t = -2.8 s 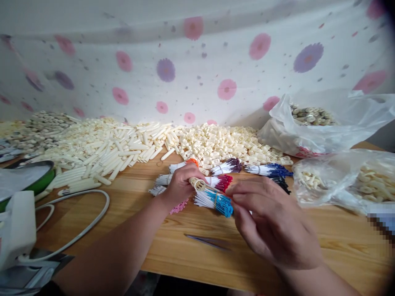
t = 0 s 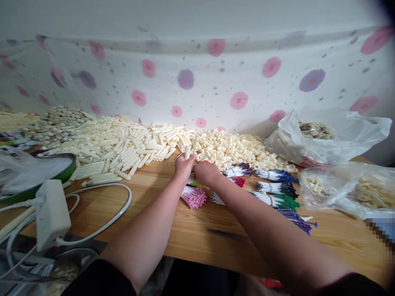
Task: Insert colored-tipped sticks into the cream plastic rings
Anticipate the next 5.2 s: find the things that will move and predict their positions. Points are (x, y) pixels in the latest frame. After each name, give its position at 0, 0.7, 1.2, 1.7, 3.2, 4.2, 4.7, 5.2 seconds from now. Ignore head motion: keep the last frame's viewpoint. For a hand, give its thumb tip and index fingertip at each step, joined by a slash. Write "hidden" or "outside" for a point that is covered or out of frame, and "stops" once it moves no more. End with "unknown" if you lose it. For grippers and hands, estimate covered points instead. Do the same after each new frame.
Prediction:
cream plastic pen barrel: hidden (212, 168) (213, 168) (213, 172) (225, 167) (190, 155) (218, 171) (215, 165)
pink-tipped stick: hidden hidden hidden hidden hidden hidden (214, 186) (225, 173)
right hand: (193, 175)/(196, 172) (231, 169)/(227, 163) (231, 175)/(228, 175) unknown

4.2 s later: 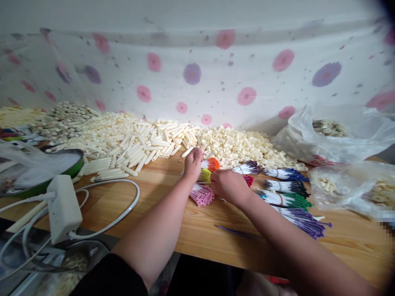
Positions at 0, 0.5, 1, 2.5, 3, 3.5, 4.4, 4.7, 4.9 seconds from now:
cream plastic pen barrel: (199, 152) (227, 168) (225, 162) (237, 167) (236, 165) (222, 159) (221, 161) (224, 164) (225, 164)
pink-tipped stick: hidden (225, 183) (236, 170) hidden hidden hidden hidden hidden hidden
left hand: (200, 148)/(204, 156) (234, 178)/(230, 180) (237, 172)/(234, 174) (238, 171)/(237, 163) (237, 168)/(232, 161) (231, 161)/(226, 163) (229, 164)/(225, 166) stops
right hand: (214, 179)/(215, 184) (241, 175)/(236, 173) (243, 170)/(240, 168) (253, 173)/(250, 171) (256, 169)/(250, 167) (262, 164)/(256, 164) (255, 161)/(255, 162) (259, 162)/(256, 163) (259, 164)/(257, 164)

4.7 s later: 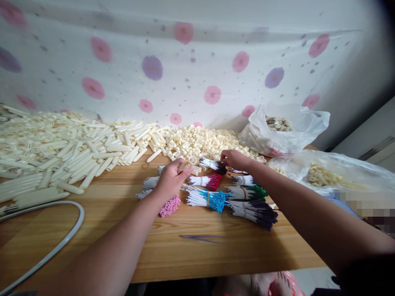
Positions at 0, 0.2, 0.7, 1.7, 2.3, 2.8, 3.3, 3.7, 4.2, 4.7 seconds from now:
cream plastic pen barrel: (188, 168) (188, 168) (201, 177) (190, 171) (199, 181) (201, 184) (196, 175) (187, 170) (183, 177) (188, 178)
brown-tipped stick: hidden hidden hidden hidden hidden hidden hidden (202, 171) (207, 174) (213, 182)
bundle of brown-tipped sticks: (214, 165) (214, 164) (209, 169) (202, 170) (212, 173) stops
left hand: (191, 168)/(187, 172) (191, 168)/(188, 171) (194, 178)/(202, 169) (192, 173)/(193, 171) (193, 182)/(198, 179) (194, 184)/(203, 179) (201, 178)/(198, 183) (200, 175)/(197, 185) (200, 175)/(199, 175) (198, 175)/(197, 178)
right hand: (225, 161)/(223, 162) (225, 162)/(224, 163) (223, 167)/(221, 167) (210, 171)/(212, 172) (220, 165)/(222, 169) (215, 166)/(214, 170) (208, 174)/(205, 179) (211, 171)/(206, 166) (224, 174)/(226, 175) (226, 189)/(221, 190)

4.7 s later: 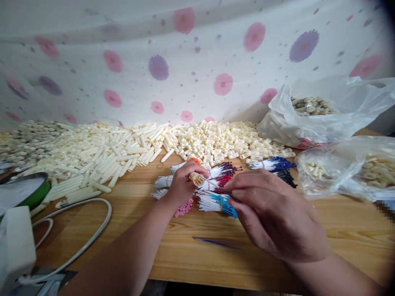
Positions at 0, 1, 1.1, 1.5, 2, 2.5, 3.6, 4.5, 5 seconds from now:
cream plastic pen barrel: (197, 178) (208, 173) (208, 173) (200, 164) (201, 176) (199, 185) (208, 180) (193, 175) (199, 182)
brown-tipped stick: (216, 189) (215, 173) hidden hidden hidden hidden hidden hidden hidden
left hand: (208, 176)/(207, 178) (206, 178)/(208, 167) (205, 177)/(207, 166) (200, 168)/(204, 170) (217, 190)/(211, 195) (215, 191)/(215, 193) (217, 189)/(214, 190) (206, 173)/(204, 175) (209, 178)/(208, 181)
right hand: (231, 198)/(225, 200) (222, 177)/(218, 177) (221, 177)/(217, 177) (228, 168)/(223, 169) (230, 186)/(230, 189) (224, 181)/(223, 182) (223, 184)/(222, 188) unknown

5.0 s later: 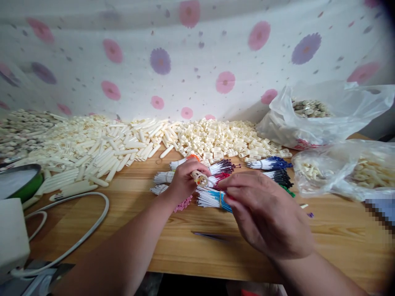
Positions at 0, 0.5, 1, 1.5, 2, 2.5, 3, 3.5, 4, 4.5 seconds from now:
cream plastic pen barrel: (199, 178) (204, 170) (210, 169) (202, 163) (224, 185) (227, 198) (204, 170) (192, 163) (197, 168) (202, 178)
red-tipped stick: (214, 191) (214, 173) hidden hidden hidden hidden hidden hidden hidden hidden
light-blue-tipped stick: hidden hidden hidden hidden hidden hidden (201, 197) (208, 180) (215, 176) (217, 176)
left hand: (210, 174)/(209, 177) (204, 181)/(211, 163) (206, 174)/(208, 165) (203, 169)/(205, 173) (218, 187)/(217, 203) (221, 198)/(219, 207) (222, 187)/(215, 190) (213, 176)/(209, 182) (216, 178)/(213, 184) (213, 175)/(213, 177)
right hand: (228, 197)/(217, 197) (224, 180)/(217, 177) (224, 174)/(220, 175) (235, 184)/(229, 186) (232, 192)/(230, 192) (248, 182)/(246, 184) (220, 183)/(219, 183) (223, 173)/(220, 163) (221, 172)/(222, 175) unknown

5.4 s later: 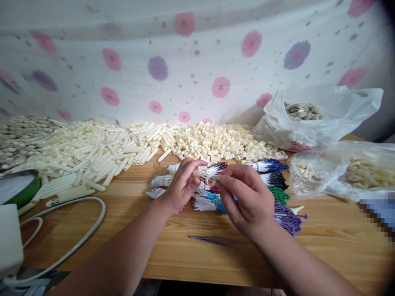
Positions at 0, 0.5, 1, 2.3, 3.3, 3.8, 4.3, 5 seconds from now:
cream plastic pen barrel: (202, 175) (207, 175) (209, 172) (235, 168) (239, 181) (239, 181) (235, 185) (250, 181)
dark-blue-tipped stick: hidden hidden hidden hidden (259, 188) (260, 184) (265, 183) (277, 183)
left hand: (204, 183)/(209, 165) (204, 180)/(207, 171) (202, 175)/(202, 170) (237, 174)/(232, 179) (258, 192)/(255, 200) (256, 189)/(251, 193) (244, 183)/(247, 185) (250, 187)/(251, 169)
right hand: (222, 187)/(215, 183) (221, 180)/(218, 181) (229, 170)/(223, 169) (267, 164)/(269, 164) (266, 186)/(260, 183) (265, 182)/(265, 185) unknown

